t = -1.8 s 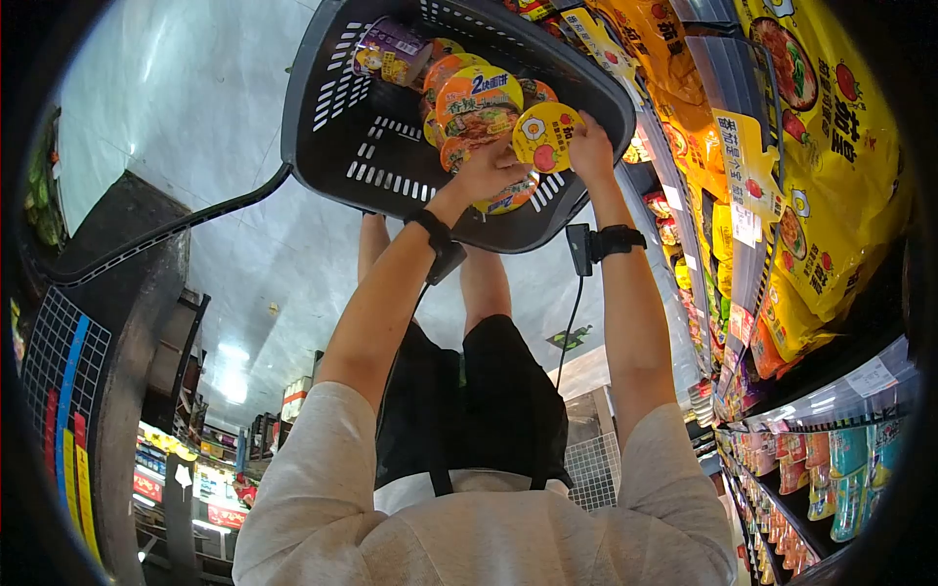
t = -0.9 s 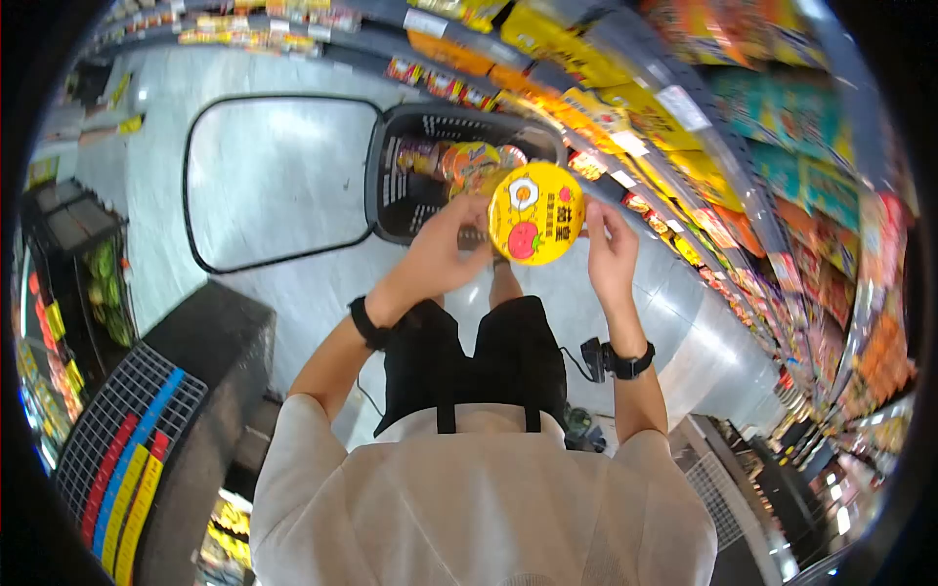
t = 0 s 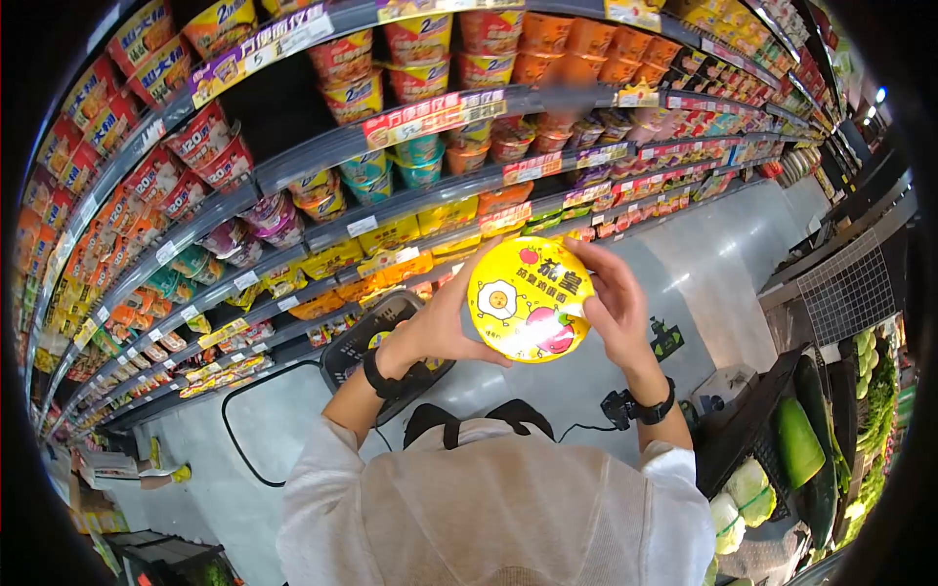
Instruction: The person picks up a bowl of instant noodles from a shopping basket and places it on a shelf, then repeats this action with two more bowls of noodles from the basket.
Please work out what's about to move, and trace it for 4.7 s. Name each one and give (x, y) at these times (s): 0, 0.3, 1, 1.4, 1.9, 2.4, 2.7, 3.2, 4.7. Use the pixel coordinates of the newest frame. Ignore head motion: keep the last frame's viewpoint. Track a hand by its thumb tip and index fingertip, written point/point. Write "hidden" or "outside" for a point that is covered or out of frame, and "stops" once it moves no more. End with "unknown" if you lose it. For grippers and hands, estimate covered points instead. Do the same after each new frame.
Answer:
yellow tomato-and-egg noodle bowl: (531, 299) (658, 252) (699, 42) outside outside outside outside outside hidden
left hand: (505, 366)/(501, 247) (621, 322)/(615, 180) (700, 59)/(667, 0) (659, 4)/outside outside outside outside outside (810, 195)/(819, 179)
right hand: (578, 300)/(579, 246) (688, 323)/(712, 242) (721, 73)/(732, 66) (638, 36)/(683, 7) outside outside outside outside (586, 159)/(578, 144)

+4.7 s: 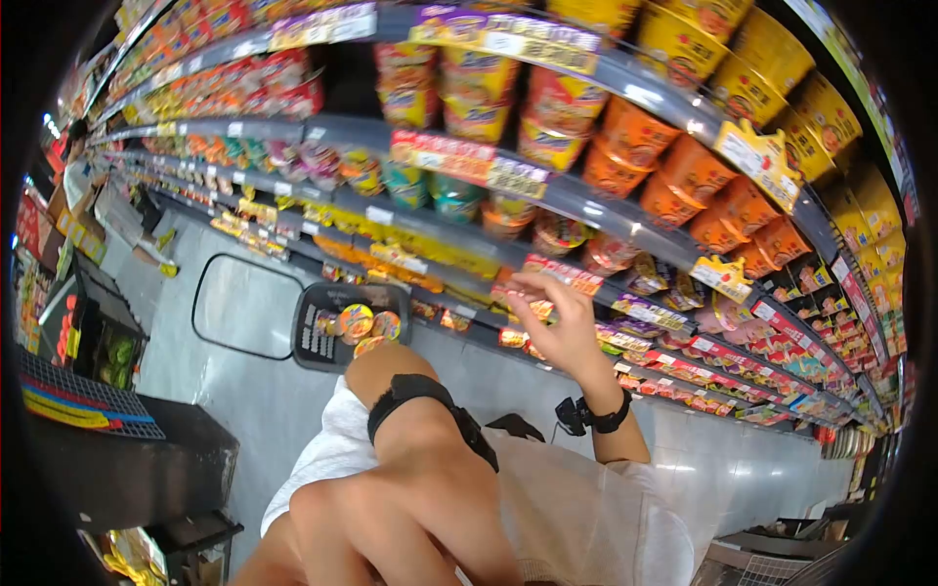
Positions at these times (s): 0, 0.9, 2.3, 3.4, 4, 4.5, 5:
orange spicy noodle bowl: (355, 322) (355, 322) (355, 319) (307, 304) (255, 282) (260, 260) (259, 179)
left hand: outside (105, 378)/(100, 379) (343, 323)/(343, 323) (287, 305)/(291, 297) (227, 305)/(240, 266) (241, 295)/(249, 228) (239, 233)/(255, 146)
right hand: (511, 302)/(516, 280) (322, 301)/(328, 295) (360, 325)/(371, 311) (320, 305)/(329, 303) (271, 283)/(281, 280) (271, 266)/(281, 262) (252, 230)/(287, 185)

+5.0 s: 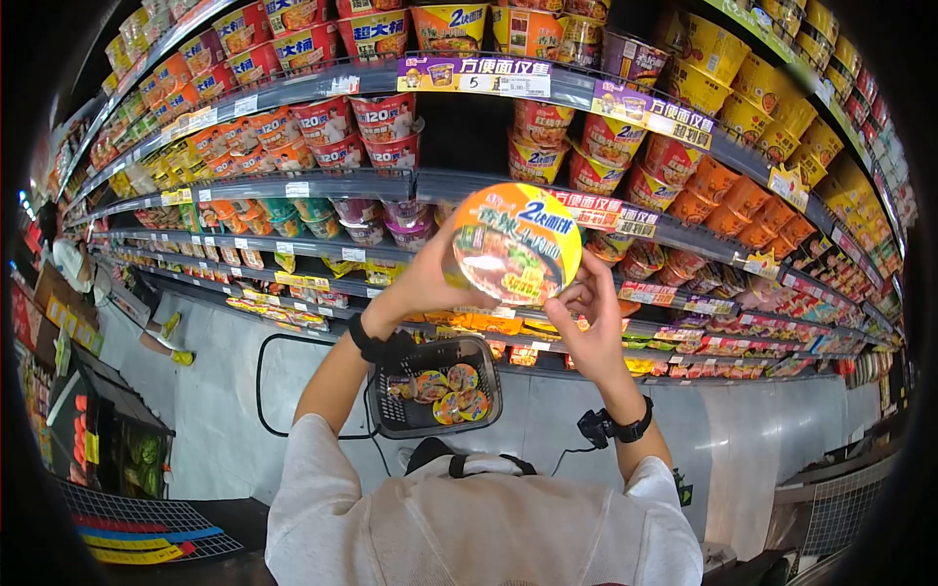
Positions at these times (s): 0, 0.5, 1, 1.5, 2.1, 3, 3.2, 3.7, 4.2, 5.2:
orange spicy noodle bowl: (514, 246) (467, 83) (418, 14) outside outside outside outside outside stops
left hand: (492, 308)/(481, 207) (450, 133)/(422, 67) (398, 54)/(377, 39) (407, 15)/outside (428, 20)/outside (446, 43)/(439, 6) (447, 43)/(439, 8) (448, 46)/(439, 13) (449, 48)/(438, 17) (454, 54)/(441, 27)
right hand: (545, 302)/(573, 253) (474, 164)/(528, 80) (415, 66)/(463, 7) (432, 13)/outside (438, 16)/(456, 4) (445, 18)/outside (446, 10)/outside (442, 13)/outside (446, 15)/(459, 2) outside/(468, 8)

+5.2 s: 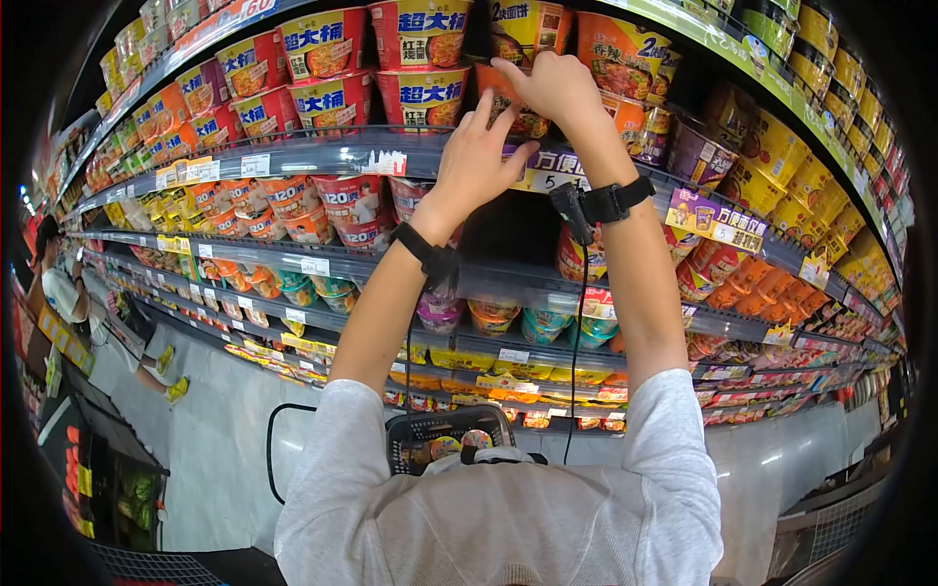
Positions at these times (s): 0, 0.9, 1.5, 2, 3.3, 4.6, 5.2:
orange spicy noodle bowl: (529, 32) (527, 30) (524, 27) (509, 22) (507, 30) hidden hidden
left hand: (533, 146)/(519, 105) (531, 157)/(517, 111) (533, 156)/(517, 116) (531, 157)/(516, 117) (530, 157)/(513, 118) (479, 275)/(471, 260) (448, 461)/(446, 456)
right hand: (497, 63)/(542, 79) (539, 53)/(552, 43) (524, 55)/(536, 45) (504, 37)/(519, 22) (518, 37)/(525, 23) (543, 180)/(537, 164) (477, 438)/(473, 430)

